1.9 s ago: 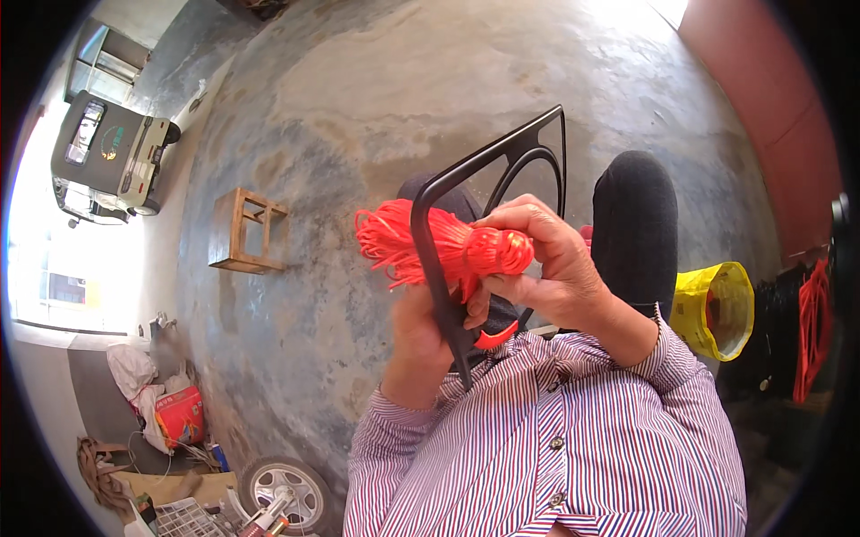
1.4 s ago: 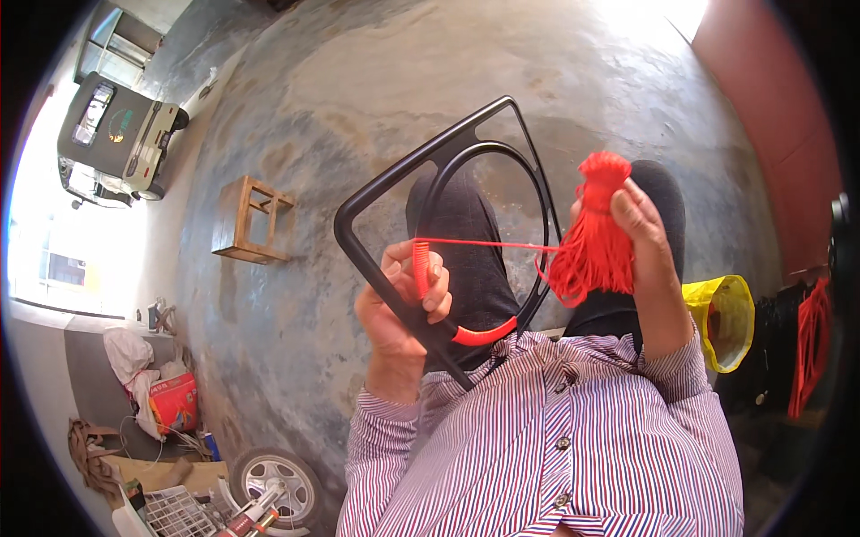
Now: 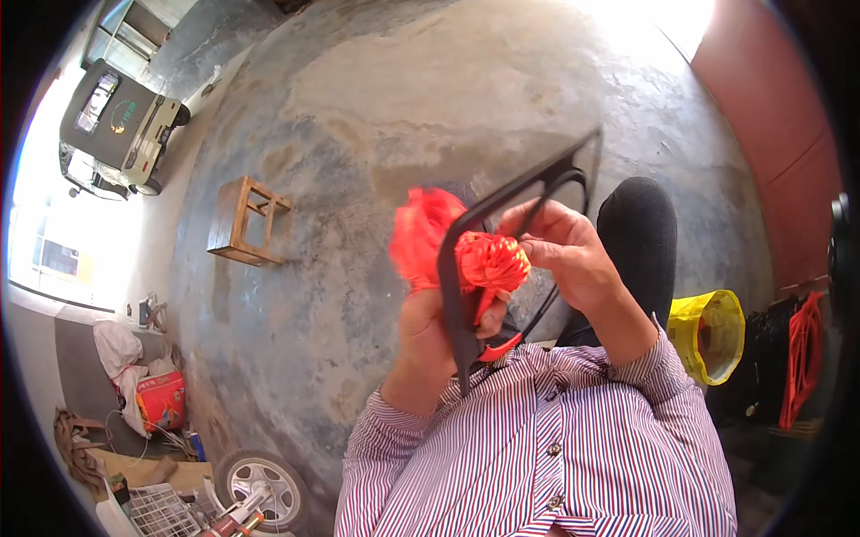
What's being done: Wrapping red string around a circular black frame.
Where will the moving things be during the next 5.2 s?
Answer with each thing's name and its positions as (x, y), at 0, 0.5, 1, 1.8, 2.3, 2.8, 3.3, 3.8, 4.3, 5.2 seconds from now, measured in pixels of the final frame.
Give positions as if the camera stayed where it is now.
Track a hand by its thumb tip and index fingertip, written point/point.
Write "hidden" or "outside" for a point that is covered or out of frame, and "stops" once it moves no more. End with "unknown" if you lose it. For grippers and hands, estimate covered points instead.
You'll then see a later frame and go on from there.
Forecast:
black frame with circular ring: (511, 242) (498, 241) (471, 243) (458, 246) (464, 248) (492, 241) (572, 264) (499, 239) (510, 243) (486, 246)
bundle of red string: (457, 250) (466, 240) (537, 255) (546, 257) (552, 251) (513, 267) (501, 293) (455, 264) (468, 262) (545, 286)
left hand: (446, 274)/(492, 258) (435, 275)/(474, 249) (393, 264)/(435, 246) (398, 254)/(440, 258) (415, 261)/(451, 273) (447, 277)/(488, 268) (450, 259)/(511, 241) (448, 289)/(482, 260) (472, 287)/(488, 270) (429, 270)/(463, 262)
right hand: (522, 246)/(508, 219) (522, 270)/(514, 208) (581, 215)/(550, 190) (598, 226)/(567, 203) (584, 207)/(571, 195) (496, 249)/(523, 223) (537, 241)/(512, 273) (520, 288)/(510, 228) (501, 288)/(503, 232) (524, 269)/(534, 254)

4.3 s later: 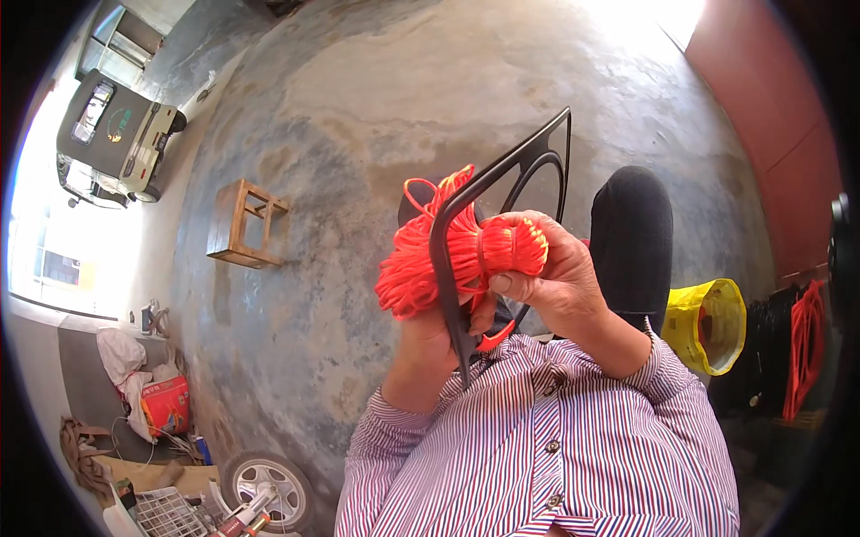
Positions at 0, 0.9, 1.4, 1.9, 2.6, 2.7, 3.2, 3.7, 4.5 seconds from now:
black frame with circular ring: (500, 235) (476, 239) (555, 241) (517, 228) (477, 238) (475, 234) (460, 233) (488, 233) (575, 260)
bundle of red string: (457, 255) (539, 279) (482, 221) (465, 257) (555, 197) (547, 221) (545, 224) (514, 247) (506, 276)
left hand: (462, 280)/(479, 263) (419, 265)/(454, 255) (490, 286)/(532, 272) (436, 285)/(487, 260) (414, 272)/(457, 232) (416, 268)/(455, 234) (424, 242)/(453, 255) (439, 252)/(486, 269) (471, 267)/(515, 251)
right hand: (491, 281)/(492, 224) (517, 262)/(528, 246) (495, 190)/(478, 183) (520, 228)/(503, 203) (632, 170)/(579, 145) (611, 186)/(570, 163) (608, 214)/(575, 174) (510, 252)/(536, 225) (520, 220)/(495, 223)

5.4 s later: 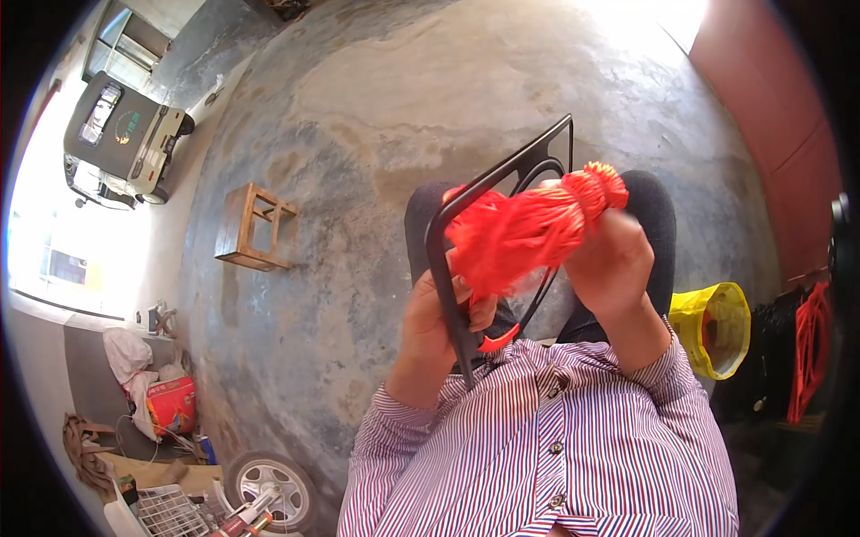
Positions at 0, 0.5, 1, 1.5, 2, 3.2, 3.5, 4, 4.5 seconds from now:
black frame with circular ring: (500, 239) (490, 244) (480, 245) (470, 245) (541, 261) (481, 240) (455, 246) (434, 252) (459, 242)
bundle of red string: (531, 228) (561, 270) (589, 248) (542, 280) (475, 242) (519, 233) (621, 222) (625, 242) (535, 296)
left hand: (462, 278)/(490, 257) (433, 265)/(456, 243) (432, 271)/(448, 249) (418, 269)/(474, 280) (430, 284)/(523, 298) (411, 279)/(460, 237) (370, 277)/(416, 232) (359, 277)/(387, 248) (413, 272)/(449, 241)
right hand: (618, 206)/(569, 172) (593, 226)/(543, 225) (619, 198)/(591, 201) (524, 273)/(541, 252) (499, 235)/(480, 210) (609, 215)/(574, 179) (662, 166)/(622, 166) (641, 192)/(618, 205) (507, 281)/(525, 272)

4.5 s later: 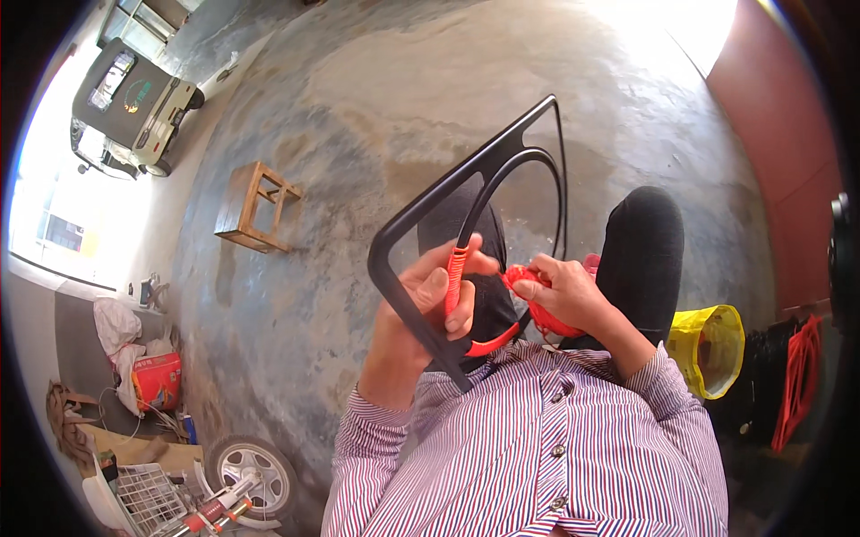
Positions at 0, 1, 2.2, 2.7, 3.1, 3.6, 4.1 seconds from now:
black frame with circular ring: (484, 239) (490, 234) (455, 244) (448, 247) (465, 241) (480, 233) (468, 232)
bundle of red string: (544, 301) (446, 256) (632, 245) (636, 245) (574, 273) (520, 288) (538, 284)
left hand: (435, 265)/(472, 237) (461, 268)/(477, 251) (370, 275)/(401, 238) (370, 262)/(399, 239) (414, 271)/(430, 238) (442, 283)/(454, 239) (429, 282)/(437, 235)
right hand: (518, 283)/(535, 276) (535, 305)/(519, 237) (663, 205)/(632, 204) (665, 206)/(638, 210) (578, 251)/(566, 228) (502, 290)/(501, 264) (530, 270)/(531, 249)

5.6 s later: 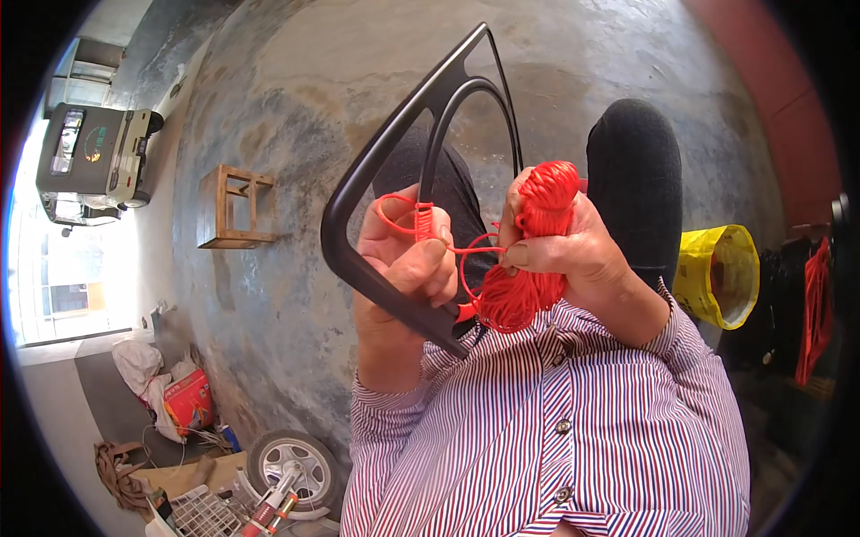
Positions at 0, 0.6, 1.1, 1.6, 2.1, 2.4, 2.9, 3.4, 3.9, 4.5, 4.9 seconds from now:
black frame with circular ring: (437, 191) (420, 198) (431, 196) (424, 199) (439, 197) (467, 190) (617, 240) (470, 191) (443, 193) (398, 209) (438, 196)
bundle of red string: (532, 248) (560, 216) (590, 202) (592, 212) (531, 235) (497, 211) (503, 276) (429, 229) (511, 174) (657, 156) (673, 76)
left hand: (432, 244)/(419, 181) (391, 248)/(388, 196) (407, 243)/(407, 182) (397, 245)/(396, 200) (380, 243)/(446, 231) (438, 263)/(455, 206) (434, 216)/(494, 184) (384, 260)/(448, 217) (365, 258)/(429, 188) (322, 241)/(351, 202) (387, 235)/(425, 188)
right hand: (516, 255)/(515, 218) (561, 200)/(559, 159) (596, 185)/(589, 138) (593, 199)/(593, 158) (511, 236)/(512, 211) (472, 170)/(468, 166) (519, 311)/(475, 307) (494, 202)/(473, 168) (621, 130)/(557, 87) (664, 101)/(628, 99) (669, 20)/(659, 11)

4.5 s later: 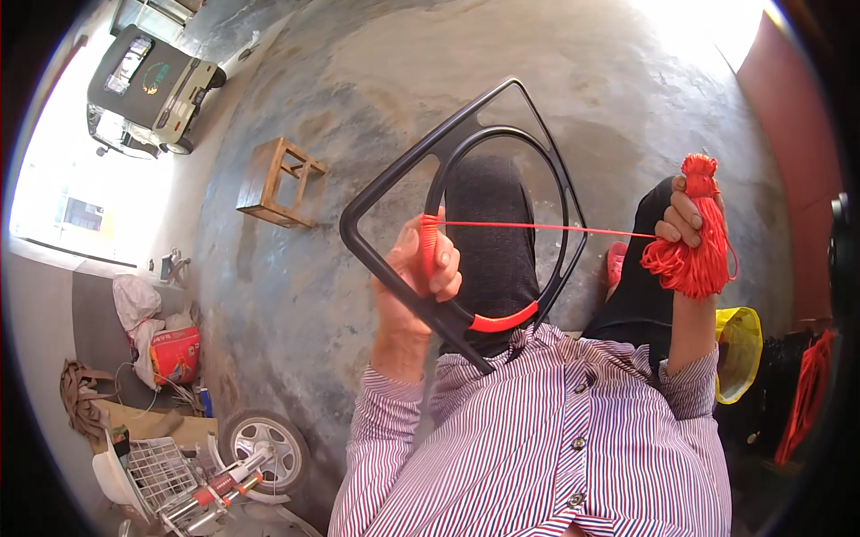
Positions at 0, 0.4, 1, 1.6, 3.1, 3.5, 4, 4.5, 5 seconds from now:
black frame with circular ring: (481, 226) (528, 223) (501, 220) (490, 224) (495, 222) (495, 225) (497, 224) (496, 221) (532, 219)
bundle of red string: (696, 231) (722, 168) (666, 236) (624, 270) (599, 284) (600, 286) (600, 285) (603, 283) (578, 286)
left hand: (406, 234)/(440, 208) (480, 243)/(515, 214) (438, 225)/(478, 212) (427, 219)/(459, 247) (432, 222)/(472, 251) (430, 229)/(464, 261) (438, 231)/(476, 249) (430, 235)/(467, 256) (499, 258)/(527, 224)
right hand: (710, 186)/(684, 179) (730, 121)/(724, 114) (679, 192)/(665, 199) (629, 217)/(614, 235) (595, 238)/(579, 251) (595, 239)/(580, 254) (595, 239)/(582, 255) (598, 236)/(584, 251) (563, 243)/(559, 251)

